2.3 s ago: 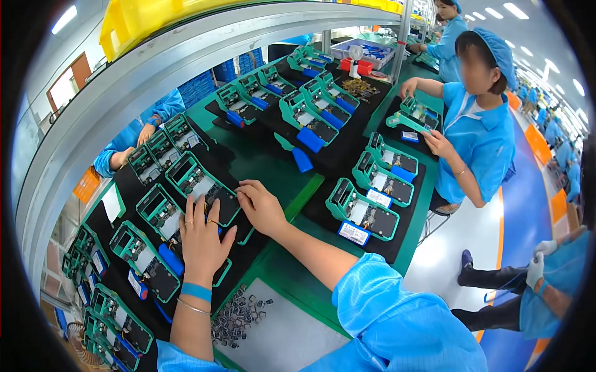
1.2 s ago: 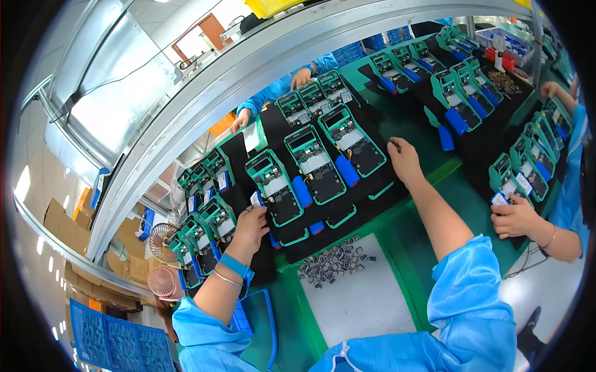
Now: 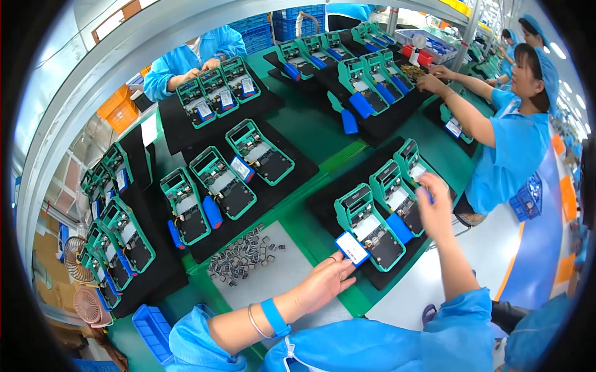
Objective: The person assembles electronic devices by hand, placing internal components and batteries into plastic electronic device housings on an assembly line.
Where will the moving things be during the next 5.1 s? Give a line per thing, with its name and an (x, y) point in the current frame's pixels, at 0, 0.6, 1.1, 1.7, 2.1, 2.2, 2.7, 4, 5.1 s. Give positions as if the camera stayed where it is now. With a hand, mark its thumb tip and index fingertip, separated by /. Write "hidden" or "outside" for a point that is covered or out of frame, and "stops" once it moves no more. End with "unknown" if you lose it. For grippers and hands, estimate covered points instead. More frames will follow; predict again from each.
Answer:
black foam tray with three green housings: (382, 214) (396, 194) (427, 171) stops
black foam tray with three green housings: (219, 102) (219, 102) (219, 102) (230, 106) (221, 101) (221, 99) (232, 151) (244, 163) (240, 175)
left hand: (347, 261)/(354, 249) (305, 258)/(306, 238) (206, 184)/(209, 174) (183, 138)/(171, 143) (175, 125)/(171, 128) (168, 130)/(167, 131) (178, 208)/(178, 203) (194, 219)/(196, 214) (188, 235)/(170, 222)
right hand: (417, 197)/(418, 184) (375, 249)/(368, 230) (386, 196)/(379, 172) (278, 98)/(286, 89) (282, 75)/(284, 79) (280, 70)/(281, 75) (300, 107)/(295, 107) (323, 129)/(315, 130) (321, 247)/(313, 244)

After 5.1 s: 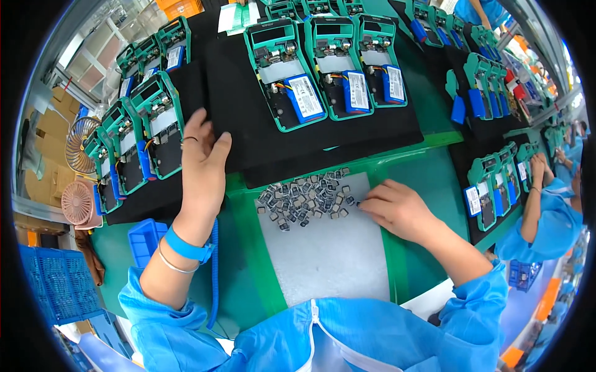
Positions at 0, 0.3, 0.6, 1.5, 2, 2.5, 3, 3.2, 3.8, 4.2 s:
blue battery pack with white label: (304, 97) (304, 97) (315, 94) (274, 99) (267, 98) (253, 109) (238, 122) stops
green device housing: (285, 74) (285, 74) (285, 74) (295, 74) (290, 77) (267, 79) (262, 78) stops
left hand: (225, 132)/(208, 111) (306, 117)/(295, 67) (314, 117)/(310, 80) (310, 137)/(310, 99) (310, 137)/(307, 101) (277, 137)/(282, 98) (370, 117)/(378, 77) (367, 119)/(374, 93) (342, 129)/(343, 87) (347, 126)/(346, 89)
right hand: (373, 210)/(368, 203) (377, 215)/(371, 208) (374, 204)/(372, 198) (316, 76)/(313, 72) (310, 66)/(302, 61) (357, 204)/(356, 197) (373, 211)/(366, 202) (378, 222)/(370, 214) (372, 139)/(378, 134) (356, 72)/(355, 68)

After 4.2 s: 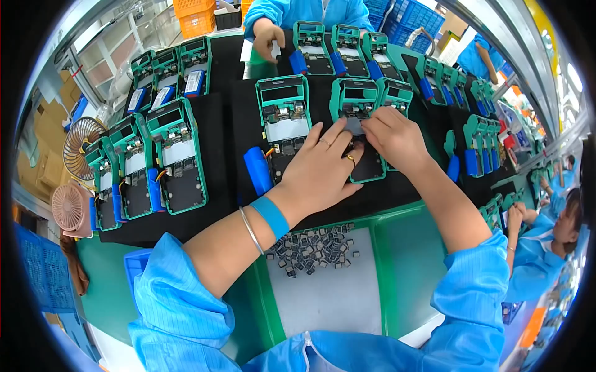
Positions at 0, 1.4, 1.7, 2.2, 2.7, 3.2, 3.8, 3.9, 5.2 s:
blue battery pack with white label: (404, 147) (404, 147) (404, 147) (404, 147) (400, 148) (391, 156) (398, 157) stops
green device housing: (358, 127) (352, 121) (350, 126) (345, 124) stops
left hand: (355, 183)/(358, 148) (347, 173)/(351, 138) (342, 178)/(351, 143) (365, 180)/(377, 138) (387, 170)/(395, 144) (385, 169)/(384, 135) (384, 171)/(386, 141) (385, 170)/(387, 141) (384, 165)/(387, 122)
right hand: (369, 131)/(370, 128) (351, 251)/(350, 244) (346, 259)/(346, 250) (352, 265)/(349, 259) (353, 270)/(354, 265) (413, 147)/(414, 143) (399, 128)/(400, 125) stops

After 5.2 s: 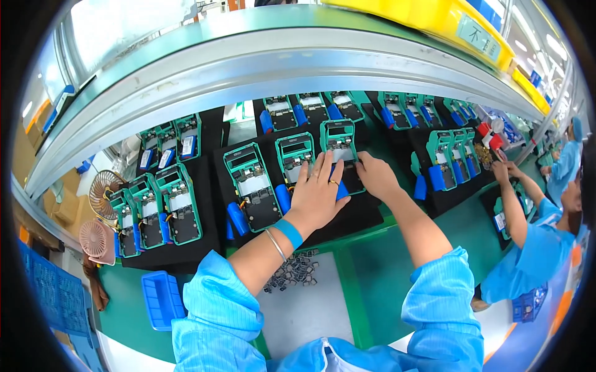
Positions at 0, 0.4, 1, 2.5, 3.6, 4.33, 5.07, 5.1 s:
black foam tray with three green housings: (298, 181) (298, 181) (294, 190) (419, 279) (475, 243) stops
left hand: (344, 197)/(339, 161) (333, 212)/(324, 172) (233, 196)/(219, 191) (345, 307)/(345, 280) (271, 222)/(257, 190) (261, 134)/(251, 132) (252, 131)/(246, 124) (250, 135)/(247, 129)
right hand: (358, 164)/(360, 158) (358, 165)/(359, 159) (360, 165)/(357, 174) (362, 323)/(363, 314) (377, 223)/(376, 207) (365, 133)/(374, 130) (370, 112)/(373, 111) (372, 116)/(375, 115)

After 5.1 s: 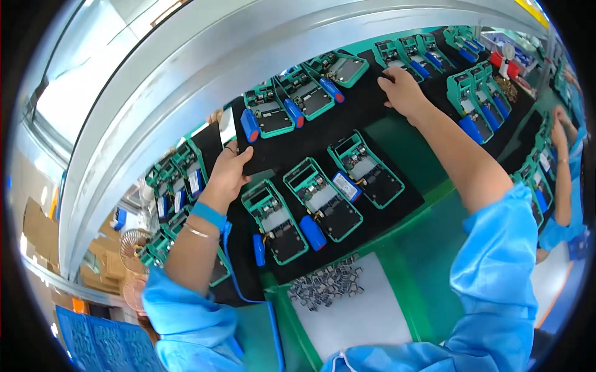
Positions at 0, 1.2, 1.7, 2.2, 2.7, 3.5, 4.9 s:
black foam tray with three green housings: (312, 105) (323, 194) stops
left hand: (251, 146)/(248, 140) (308, 255)/(289, 225) (301, 249)/(293, 221) (307, 249)/(297, 220) (308, 248)/(297, 219) (293, 251)/(287, 221) (353, 225)/(347, 195)
right hand: (378, 79)/(381, 77) (380, 282)/(382, 276) (386, 281)/(379, 277) (308, 197)/(303, 198) (308, 196)/(302, 196) (351, 249)/(351, 246) (355, 193)/(352, 191)

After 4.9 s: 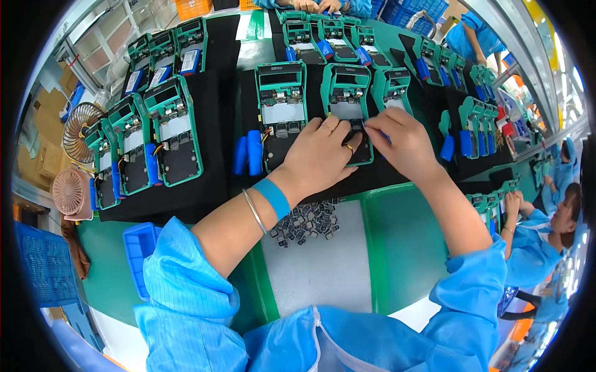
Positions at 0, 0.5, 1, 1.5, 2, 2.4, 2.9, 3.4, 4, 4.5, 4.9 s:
left hand: (347, 168)/(356, 136) (350, 168)/(359, 137) (351, 168)/(360, 137) (350, 168)/(358, 136) (349, 164)/(357, 135) (345, 162)/(355, 133) (350, 164)/(354, 135) (404, 160)/(407, 129) (389, 159)/(398, 135) (393, 151)/(398, 135) (388, 159)/(397, 136)
right hand: (369, 136)/(372, 132) (367, 121)/(364, 114) (367, 119)/(363, 111) (364, 118)/(369, 118) (338, 227)/(343, 222) (346, 226)/(350, 222) (353, 236)/(351, 229) (339, 241)/(340, 237) (402, 122)/(400, 113) (402, 119)/(397, 110) (401, 111)/(402, 106)

